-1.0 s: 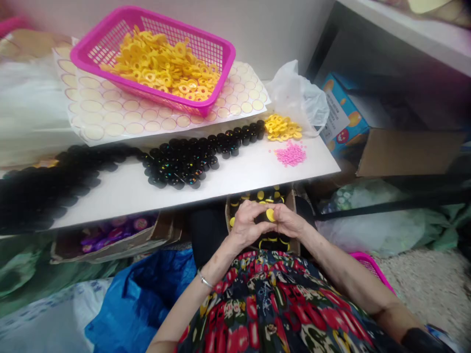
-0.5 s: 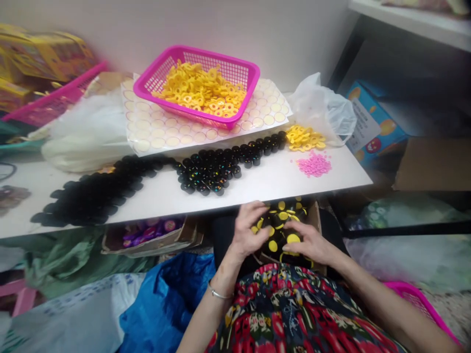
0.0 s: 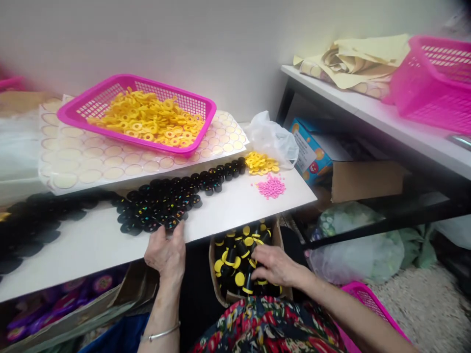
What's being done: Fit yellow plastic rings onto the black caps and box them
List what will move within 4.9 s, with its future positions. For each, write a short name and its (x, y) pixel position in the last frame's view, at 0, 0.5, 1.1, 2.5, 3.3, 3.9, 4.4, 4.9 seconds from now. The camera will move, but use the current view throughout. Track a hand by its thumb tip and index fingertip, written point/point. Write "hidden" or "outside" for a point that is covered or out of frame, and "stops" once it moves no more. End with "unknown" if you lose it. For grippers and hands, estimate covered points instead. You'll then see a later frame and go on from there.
left hand: (181, 222)/(173, 230) (235, 216)/(232, 215) (241, 212)/(236, 210) (241, 211)/(236, 212) (236, 213)/(235, 213) (237, 210)/(235, 209) (238, 210)/(235, 208) (236, 215)/(231, 204)
right hand: (253, 275)/(254, 264) (270, 199)/(268, 204) (256, 202)/(254, 205) (249, 208)/(247, 210) (236, 208)/(236, 212) (273, 167)/(275, 167) (275, 171)/(272, 173) (256, 192)/(249, 194)

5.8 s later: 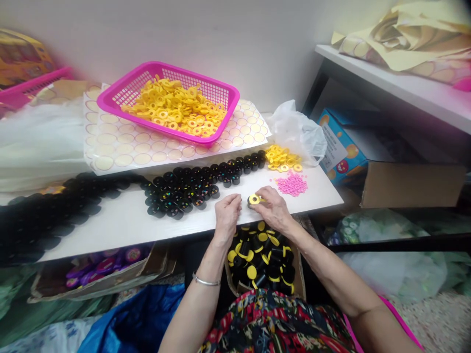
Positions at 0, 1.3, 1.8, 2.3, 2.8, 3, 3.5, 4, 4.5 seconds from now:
black cap: (252, 203) (252, 204) (254, 207) (268, 235) (266, 273) (264, 269) (258, 258) (235, 240) hidden
yellow plastic ring: (255, 199) (253, 200) (255, 202) (270, 232) (268, 271) (268, 273) (259, 255) (236, 237) hidden
left hand: (242, 195)/(242, 196) (250, 194)/(253, 196) (263, 211)/(256, 201) (268, 233)/(267, 234) (273, 278)/(273, 270) (271, 281)/(270, 275) (259, 259)/(262, 251) (237, 239)/(237, 231) (234, 215)/(236, 211)
right hand: (253, 205)/(254, 199) (252, 190)/(252, 198) (268, 194)/(264, 198) (271, 244)/(259, 219) (268, 285)/(256, 266) (263, 284)/(256, 268) (253, 268)/(251, 247) (298, 176)/(296, 176) (287, 171)/(284, 171)

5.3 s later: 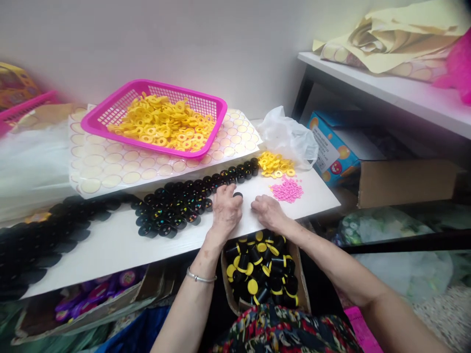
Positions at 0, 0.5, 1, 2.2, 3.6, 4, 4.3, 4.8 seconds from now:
black cap: (238, 196) (242, 204) (243, 205) stops
yellow plastic ring: hidden hidden hidden hidden hidden (258, 203) (244, 216) (246, 204)
left hand: (239, 201)/(241, 204) (248, 208)/(245, 199) (250, 210)/(245, 199) (247, 211)/(249, 206) (250, 211)/(246, 203) (242, 214)/(239, 209) (245, 218)/(244, 215) (234, 203)/(234, 203)
right hand: (255, 209)/(255, 213) (261, 212)/(259, 213) (260, 206)/(258, 209) (245, 205)/(245, 208) (297, 173)/(295, 173) (260, 204)/(266, 201) (245, 225)/(248, 209) (243, 211)/(244, 204)

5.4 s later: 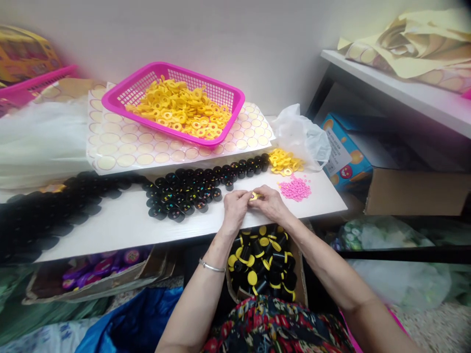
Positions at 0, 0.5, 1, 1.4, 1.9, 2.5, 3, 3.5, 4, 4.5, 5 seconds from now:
black cap: (253, 201) (253, 202) (253, 204) (258, 211) (270, 242) hidden hidden hidden hidden hidden hidden
yellow plastic ring: (255, 196) (253, 199) (253, 200) (259, 206) (272, 238) (263, 266) (258, 254) hidden hidden hidden hidden
black cap: hidden hidden hidden hidden hidden hidden hidden hidden hidden (246, 183) (260, 198)
left hand: (252, 193)/(254, 195) (252, 190)/(253, 196) (255, 195)/(254, 195) (266, 215)/(262, 205) (273, 243)/(278, 240) (261, 273)/(266, 261) (262, 254)/(264, 247) (242, 211)/(242, 205) (236, 185)/(234, 184) (246, 188)/(244, 184) (260, 203)/(260, 196)
right hand: (248, 202)/(250, 198) (252, 189)/(253, 197) (252, 189)/(256, 197) (274, 196)/(264, 201) (271, 248)/(261, 227) (256, 278)/(253, 260) (296, 184)/(292, 185) (294, 166)/(293, 165) (301, 173)/(300, 175) (318, 189)/(315, 189) (314, 193)/(311, 196)

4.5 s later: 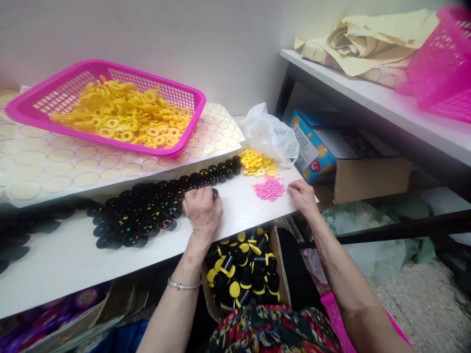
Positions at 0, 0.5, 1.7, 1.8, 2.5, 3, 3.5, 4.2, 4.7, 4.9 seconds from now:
black cap: (214, 194) (232, 208) (231, 211) (229, 211) (232, 210) stops
yellow plastic ring: hidden hidden hidden hidden hidden hidden hidden (236, 225) (234, 208) (235, 207)
left hand: (216, 198)/(214, 194) (234, 211)/(233, 204) (239, 214)/(237, 211) (238, 214)/(237, 211) (240, 214)/(237, 210) (238, 215)/(235, 209) (238, 216)/(230, 202) (235, 226)/(234, 222) (228, 209)/(226, 207) (231, 206)/(233, 208)
right hand: (290, 188)/(288, 188) (288, 193)/(285, 195) (236, 206)/(235, 210) (236, 207)/(235, 211) (239, 206)/(238, 208) (267, 173)/(267, 173) (267, 169)/(266, 169) (235, 233)/(231, 221) (233, 215)/(233, 209) (232, 214)/(232, 210)

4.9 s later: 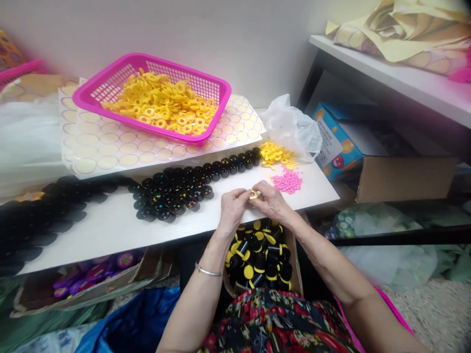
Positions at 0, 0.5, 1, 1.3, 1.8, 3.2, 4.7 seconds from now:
black cap: (253, 199) (253, 201) (252, 200) (248, 199) (257, 220) hidden hidden
yellow plastic ring: (255, 194) (253, 198) (253, 197) (248, 195) (258, 214) (279, 280) hidden
left hand: (252, 193)/(253, 195) (252, 190)/(253, 194) (252, 190)/(251, 193) (251, 190)/(246, 189) (265, 225)/(260, 211) (277, 287)/(282, 282) (244, 196)/(245, 188)
right hand: (251, 200)/(252, 196) (252, 189)/(252, 194) (253, 191)/(254, 193) (251, 189)/(250, 193) (264, 203)/(262, 213) (279, 303)/(264, 272) (301, 171)/(297, 174)

